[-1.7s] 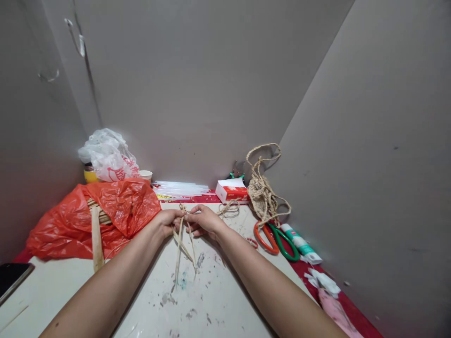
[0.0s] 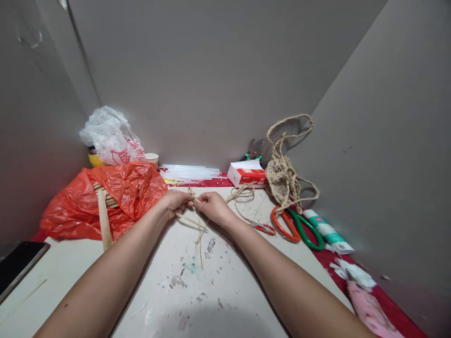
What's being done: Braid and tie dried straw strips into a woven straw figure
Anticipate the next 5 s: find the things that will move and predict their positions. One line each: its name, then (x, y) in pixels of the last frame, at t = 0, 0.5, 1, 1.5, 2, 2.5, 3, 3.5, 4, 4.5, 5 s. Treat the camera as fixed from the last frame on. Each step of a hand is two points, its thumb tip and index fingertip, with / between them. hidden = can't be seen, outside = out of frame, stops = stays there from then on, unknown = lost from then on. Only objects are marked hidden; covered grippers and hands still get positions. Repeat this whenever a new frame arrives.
right hand: (194, 204)/(198, 208) (194, 204)/(198, 208) (197, 198)/(196, 202) (196, 193)/(198, 197) (208, 184)/(207, 192) (198, 208)/(201, 210) (204, 198)/(207, 198) (204, 191)/(209, 192) (205, 187)/(209, 187) (216, 187)/(214, 189) (196, 204)/(197, 207)

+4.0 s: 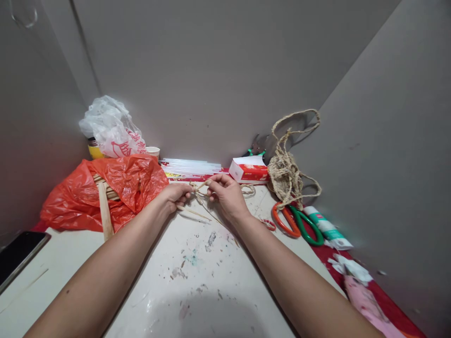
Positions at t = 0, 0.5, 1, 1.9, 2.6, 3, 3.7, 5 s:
left hand: (196, 191)/(191, 191) (195, 190)/(192, 190) (195, 191)/(193, 190) (200, 193)/(196, 193) (195, 193)/(194, 192) (196, 197)/(196, 194) (185, 200)/(186, 202) (191, 196)/(192, 198)
right hand: (207, 181)/(211, 182) (219, 181)/(216, 183) (197, 199)/(198, 201) (194, 202)/(194, 203) (193, 187)/(193, 195) (189, 190)/(195, 199) (191, 198)/(192, 203) (191, 200)/(194, 202)

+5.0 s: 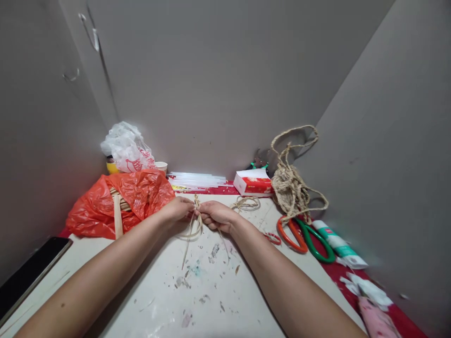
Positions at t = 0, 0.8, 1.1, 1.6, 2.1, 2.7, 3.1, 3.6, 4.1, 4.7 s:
wide dried straw strip: (118, 217) (118, 217) (118, 217) (118, 217) (118, 217) (118, 217) (118, 217) (118, 217) (120, 238) (120, 236)
left hand: (196, 207)/(198, 209) (197, 209)/(198, 215) (198, 209)/(197, 214) (200, 211)/(197, 215) (199, 210)/(191, 212) (202, 209)/(193, 209) (204, 212)/(200, 214) (196, 208)/(192, 214) (138, 188)/(131, 192) (124, 206)/(118, 213)
right hand: (197, 211)/(199, 213) (199, 211)/(201, 216) (201, 212)/(201, 218) (204, 209)/(205, 216) (195, 221)/(196, 228) (197, 204)/(200, 212) (197, 207)/(202, 218) (198, 206)/(201, 213) stops

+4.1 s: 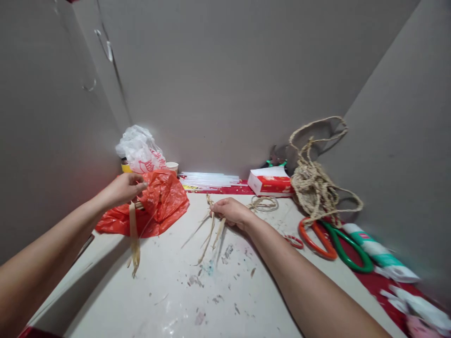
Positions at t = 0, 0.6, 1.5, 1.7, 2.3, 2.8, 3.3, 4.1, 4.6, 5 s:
wide dried straw strip: (134, 235) (134, 234) (207, 243) (206, 242) (212, 245) (213, 199) (103, 213) (116, 242) stops
narrow dried straw strip: hidden hidden hidden hidden hidden hidden hidden (204, 238) (213, 234) (215, 234)
left hand: (150, 188)/(144, 192) (137, 205)/(132, 212) (211, 207)/(202, 209) (212, 207)/(204, 209) (213, 207)/(205, 209) (207, 184)/(201, 186) (138, 176)/(131, 176) (206, 207)/(203, 207) (213, 207)/(207, 208) (214, 207)/(211, 209)

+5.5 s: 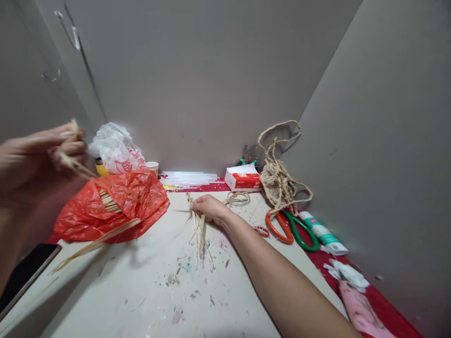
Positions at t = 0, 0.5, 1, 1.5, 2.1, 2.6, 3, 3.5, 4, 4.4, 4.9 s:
narrow dried straw strip: (78, 166) (105, 221) stops
left hand: (74, 140)/(73, 148) (155, 198)/(151, 202) (191, 198)/(185, 202) (192, 203)/(190, 205) (189, 203)/(185, 207) (190, 206)/(189, 213) (190, 205)/(186, 210) (189, 205)/(181, 208) (191, 204)/(188, 210) (187, 207)/(187, 209) (181, 201)/(180, 202)

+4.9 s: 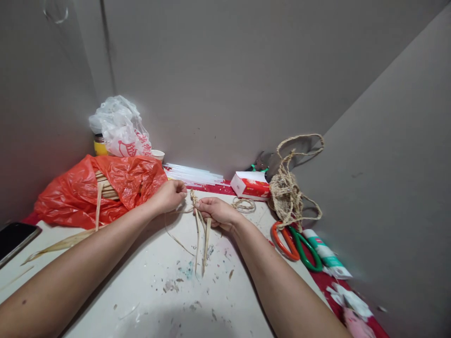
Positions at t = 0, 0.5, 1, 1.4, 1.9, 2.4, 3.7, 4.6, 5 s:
left hand: (186, 197)/(185, 198) (197, 208)/(192, 206) (194, 205)/(192, 206) (194, 204)/(191, 205) (193, 207)/(189, 205) (191, 207)/(190, 206) (190, 202)/(193, 205) (201, 210)/(202, 205) (200, 206)/(201, 207)
right hand: (193, 205)/(198, 210) (195, 204)/(202, 208) (193, 202)/(200, 208) (193, 202)/(200, 208) (193, 206)/(198, 212) (194, 211)/(197, 216) (193, 202)/(198, 206) (197, 201)/(205, 205) (199, 204)/(207, 207)

